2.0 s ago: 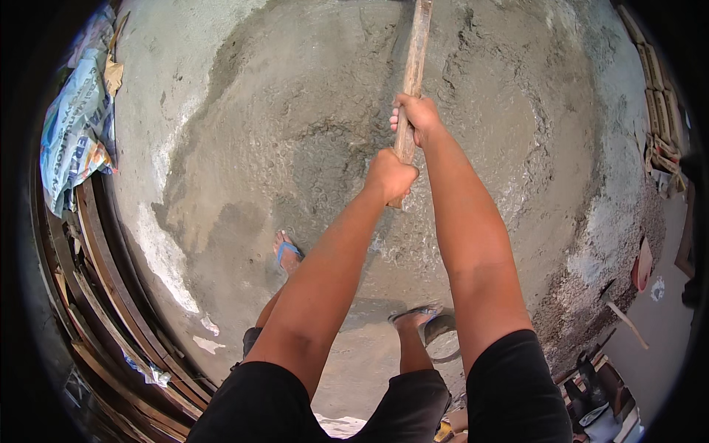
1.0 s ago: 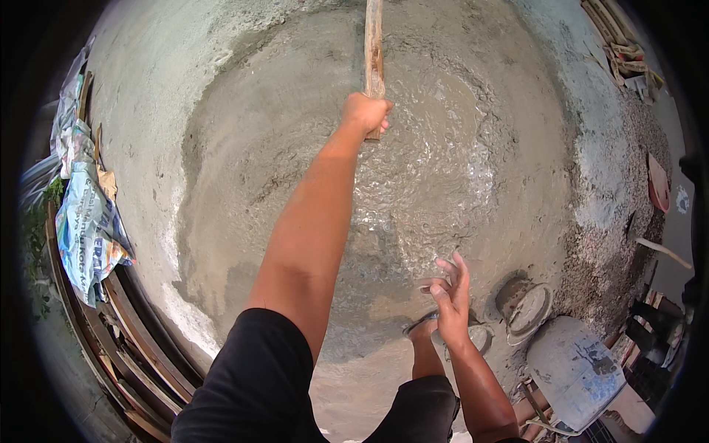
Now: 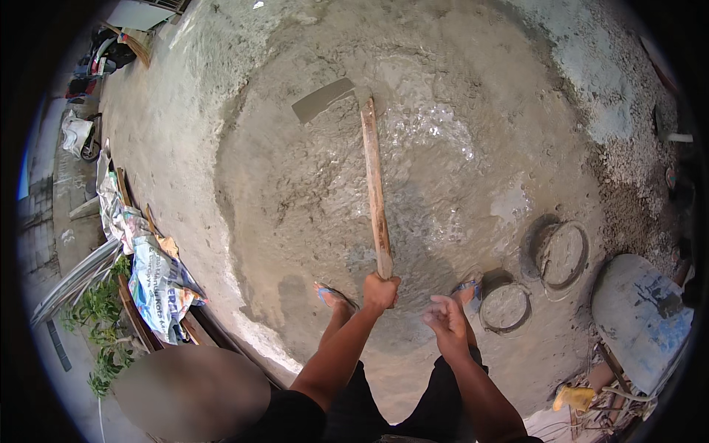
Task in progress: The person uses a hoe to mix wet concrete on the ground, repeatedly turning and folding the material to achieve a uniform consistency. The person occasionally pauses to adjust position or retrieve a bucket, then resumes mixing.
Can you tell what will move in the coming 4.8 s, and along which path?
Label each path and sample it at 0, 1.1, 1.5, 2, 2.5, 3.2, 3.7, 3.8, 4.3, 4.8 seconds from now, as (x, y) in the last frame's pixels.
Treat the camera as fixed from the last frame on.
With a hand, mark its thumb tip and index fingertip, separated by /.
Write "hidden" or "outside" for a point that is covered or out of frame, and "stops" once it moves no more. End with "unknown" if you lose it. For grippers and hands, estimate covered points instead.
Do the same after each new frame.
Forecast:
hoe with wooden handle: (372, 161) (339, 88) (376, 145) (384, 145) (373, 42) (372, 122) (388, 200) (386, 192) (343, 125) (373, 196)
left hand: (396, 280)/(395, 286) (360, 162)/(359, 163) (396, 256)/(393, 260) (382, 290)/(374, 285) (383, 98)/(381, 104) (365, 223)/(360, 222) (374, 325)/(367, 322) (371, 322)/(364, 320) (354, 211)/(355, 206) (366, 325)/(360, 321)
right hand: (424, 319)/(433, 299) (461, 334)/(471, 303) (437, 304)/(438, 284) (363, 203)/(374, 197) (492, 334)/(498, 315) (460, 358)/(461, 333) (368, 242)/(372, 245) (364, 244)/(367, 245) (345, 148)/(354, 149) (360, 259)/(367, 256)

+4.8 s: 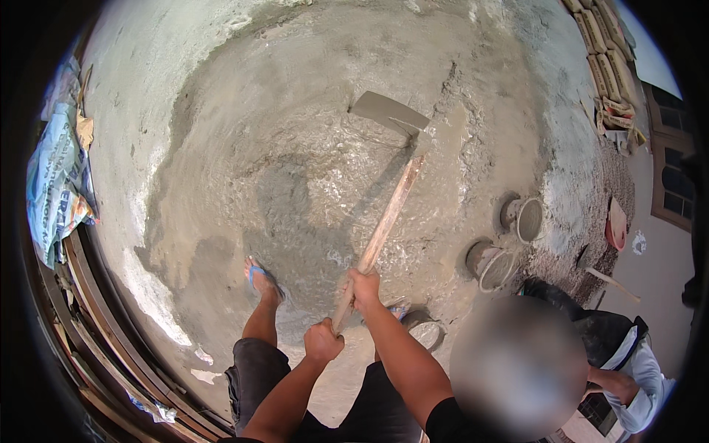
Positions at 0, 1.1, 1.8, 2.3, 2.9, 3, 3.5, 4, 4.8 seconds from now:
hoe with wooden handle: (392, 214) (455, 164) (445, 207) (480, 130) (425, 221) (417, 222) (520, 155) (459, 117) (512, 151)
left hand: (337, 335)/(329, 328) (407, 238)/(401, 226) (378, 325)/(372, 315) (435, 175)/(427, 166) (355, 322)/(350, 308) (344, 330)/(339, 317) (459, 230)/(452, 221) (431, 196)/(424, 191) (473, 220)/(467, 212)
right hand: (349, 267)/(354, 265) (476, 372)/(479, 354) (401, 259)/(399, 251) (446, 324)/(453, 301) (403, 258)/(388, 254) (385, 247)/(380, 245) (494, 162)/(502, 158) (437, 135)/(451, 129) (492, 158)/(497, 159)

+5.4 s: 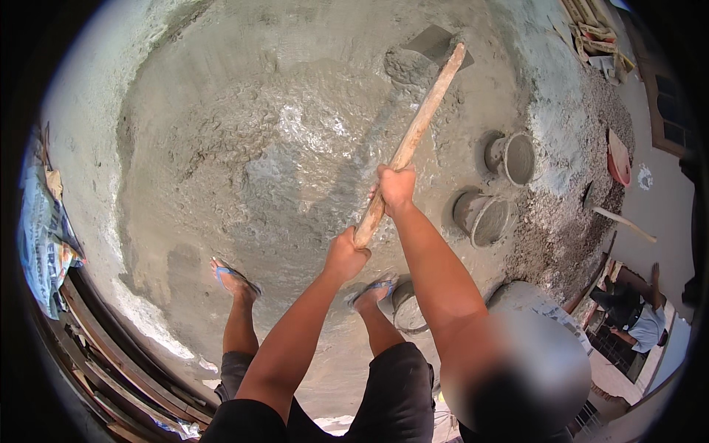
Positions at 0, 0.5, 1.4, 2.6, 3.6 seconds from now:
hoe with wooden handle: (421, 122) (483, 120) (488, 162) (389, 224) (335, 203)
cement-coated bucket with wire handle: (483, 217) (483, 217) (483, 217) (483, 217) (492, 232)
left hand: (363, 251)/(357, 240) (410, 253)/(404, 242) (409, 303)/(405, 287) (244, 406)/(237, 400) (271, 411)/(261, 399)
right hand: (380, 168)/(388, 167) (439, 167)/(455, 159) (437, 218)/(452, 206) (374, 260)/(365, 245) (458, 263)/(454, 264)

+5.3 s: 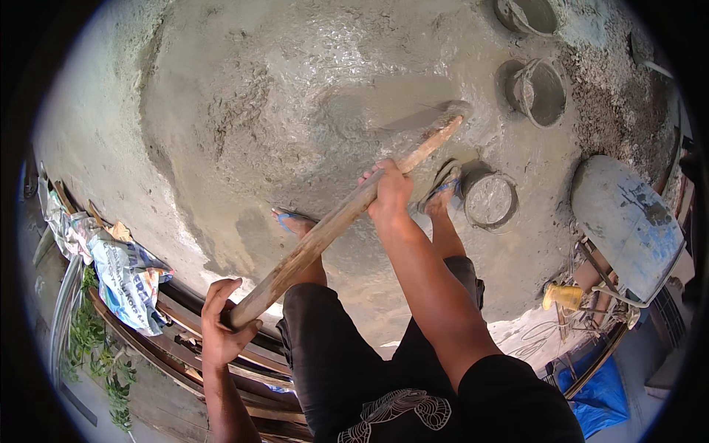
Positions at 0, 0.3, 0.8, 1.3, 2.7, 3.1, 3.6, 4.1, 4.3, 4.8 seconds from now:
hoe with wooden handle: (377, 186) (450, 171) (406, 157) (581, 190) (475, 208) (389, 192) (473, 194) (607, 197) (534, 124) (520, 193)
left hand: (243, 327)/(241, 291) (374, 250)/(364, 216) (443, 258)/(445, 248) unknown
right hand: (381, 162)/(383, 163) (481, 137)/(480, 139) (400, 114)/(399, 118) (514, 133)/(507, 136) (512, 170)/(512, 172) (421, 146)/(421, 148) (427, 144)/(426, 148) (592, 140)/(587, 140) (556, 110)/(554, 111) (552, 165)/(550, 167)

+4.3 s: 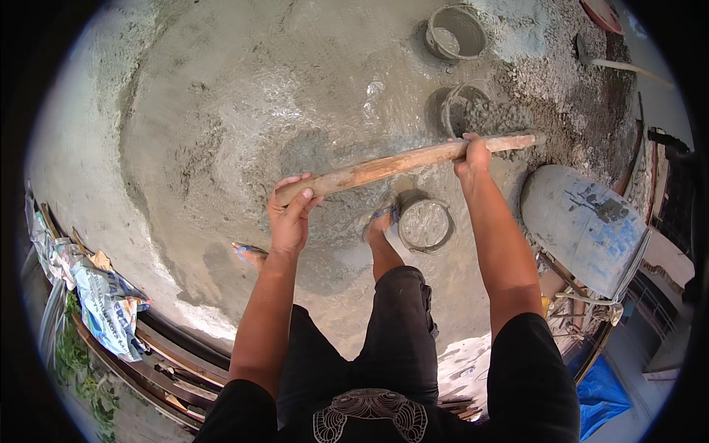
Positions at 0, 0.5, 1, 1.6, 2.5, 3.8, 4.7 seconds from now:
hoe with wooden handle: (432, 155) (414, 221) (256, 232) (450, 229) (421, 147) (324, 83) (377, 122)
left hand: (308, 191)/(301, 181) (278, 273)/(276, 251) (227, 310)/(209, 301) outside (287, 229)/(287, 212) (289, 195)/(285, 193) (289, 258)/(304, 237)
right hand: (467, 135)/(470, 136) (459, 189)/(458, 192) (285, 196)/(284, 197) (429, 165)/(420, 174) (441, 118)/(445, 121) (336, 48)/(344, 50) (382, 106)/(388, 108)

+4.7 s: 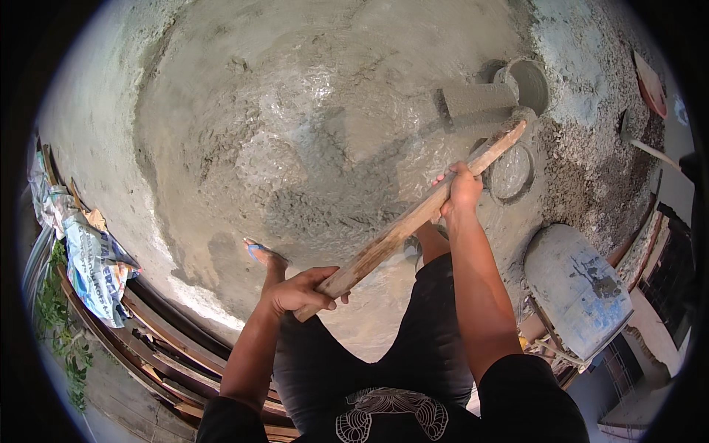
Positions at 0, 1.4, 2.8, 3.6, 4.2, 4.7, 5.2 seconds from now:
hoe with wooden handle: (449, 188) (606, 199) (317, 207) (609, 219) (549, 129) (386, 95) (290, 194)
left hand: (337, 309)/(350, 285) (608, 348)/(594, 229) (283, 333)/(291, 259) (617, 438)/(622, 337) (403, 207)/(400, 190) (348, 219)/(335, 170) (270, 358)/(280, 291)
right hand: (451, 164)/(454, 165) (595, 131)/(589, 133) (331, 149)/(331, 152) (574, 138)/(563, 143) (531, 119)/(541, 118) (400, 38)/(408, 43) (302, 142)/(313, 140)

